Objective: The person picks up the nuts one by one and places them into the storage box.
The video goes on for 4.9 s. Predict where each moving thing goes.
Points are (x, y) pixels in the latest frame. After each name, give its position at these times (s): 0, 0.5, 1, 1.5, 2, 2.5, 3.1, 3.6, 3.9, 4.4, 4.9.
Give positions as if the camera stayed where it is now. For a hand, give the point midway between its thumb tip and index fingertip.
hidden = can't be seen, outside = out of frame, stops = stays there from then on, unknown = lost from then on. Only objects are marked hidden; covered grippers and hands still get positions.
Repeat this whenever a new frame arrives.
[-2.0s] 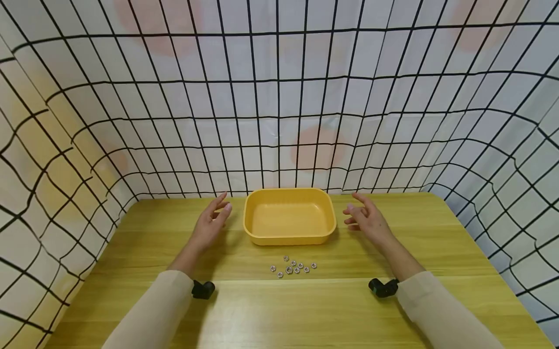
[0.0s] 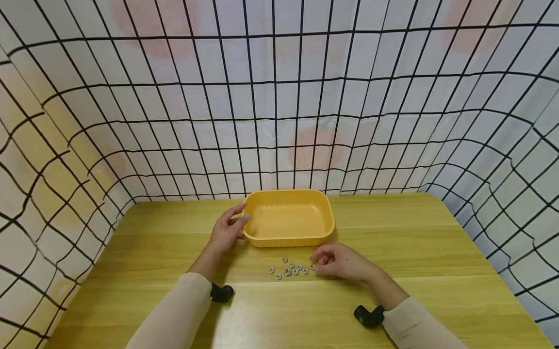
small silver hex nut: (313, 268) (313, 267) (313, 267) (314, 268) (313, 265) (312, 258) (308, 247) (306, 233) (303, 224) (299, 214) (297, 210)
right hand: (317, 266) (315, 269) (316, 269) (316, 271) (315, 269) (314, 262) (312, 251) (309, 236) (305, 227) (302, 216) (301, 213)

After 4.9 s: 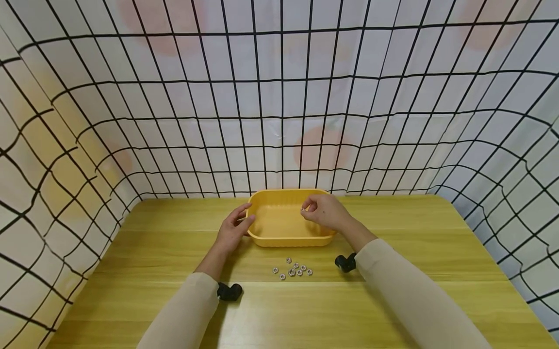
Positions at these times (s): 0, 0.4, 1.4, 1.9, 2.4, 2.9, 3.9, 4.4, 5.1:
small silver hex nut: (303, 210) (294, 218) stops
right hand: (306, 213) (306, 213) (307, 215) (310, 225) (314, 244) (320, 259) (313, 274) stops

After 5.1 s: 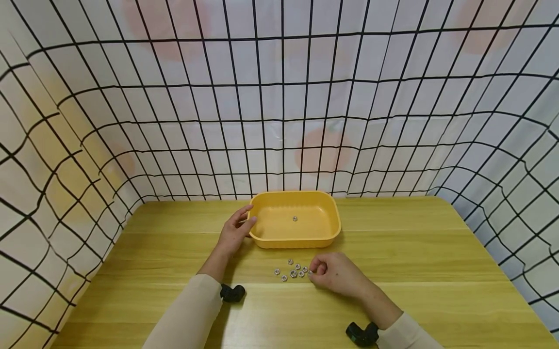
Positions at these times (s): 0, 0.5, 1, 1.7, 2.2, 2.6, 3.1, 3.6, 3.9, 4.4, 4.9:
small silver hex nut: (311, 272) (311, 268) (311, 260) (310, 243) (309, 230) (308, 223) (306, 216) (304, 212) (304, 212) (304, 223) (304, 223)
right hand: (313, 275) (314, 272) (314, 264) (315, 246) (313, 233) (312, 226) (309, 217) (308, 213) (307, 214) (306, 213) (309, 206)

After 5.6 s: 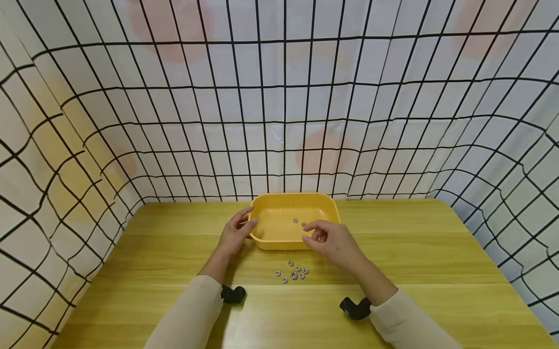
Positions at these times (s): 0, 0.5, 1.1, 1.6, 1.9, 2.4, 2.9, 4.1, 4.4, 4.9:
small silver hex nut: (306, 270) (306, 270) (306, 270) (306, 270) (305, 270) (304, 271) (304, 268) (305, 247) (305, 238) (299, 226)
right hand: (307, 236) (312, 255) (314, 266) (309, 274) (307, 274) (307, 274) (307, 271) (308, 251) (308, 241) (303, 228)

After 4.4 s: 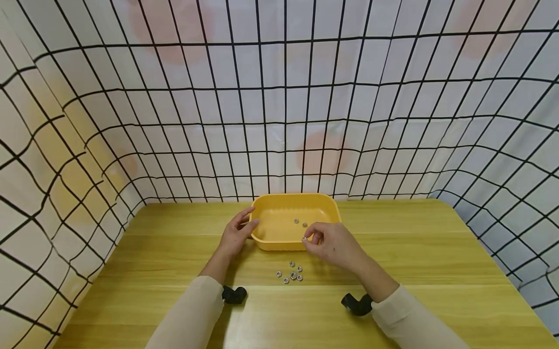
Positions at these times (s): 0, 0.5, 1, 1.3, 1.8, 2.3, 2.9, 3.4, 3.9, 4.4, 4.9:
small silver hex nut: (305, 239) (300, 227) (295, 222) (292, 219) (290, 217) (289, 232) stops
right hand: (308, 243) (303, 230) (298, 224) (295, 220) (293, 219) (294, 211) (298, 232) (303, 256) (305, 275) (302, 280) (303, 283)

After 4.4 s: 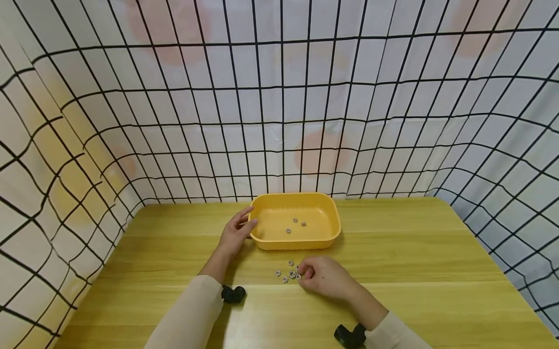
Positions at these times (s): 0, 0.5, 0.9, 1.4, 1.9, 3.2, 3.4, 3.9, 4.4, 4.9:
small silver hex nut: (299, 277) (299, 278) (300, 275) (305, 260) (307, 244) (300, 225) (298, 222) (295, 220) (301, 229) (301, 229)
right hand: (302, 279) (302, 281) (303, 279) (309, 263) (310, 247) (303, 227) (302, 225) (299, 223) stops

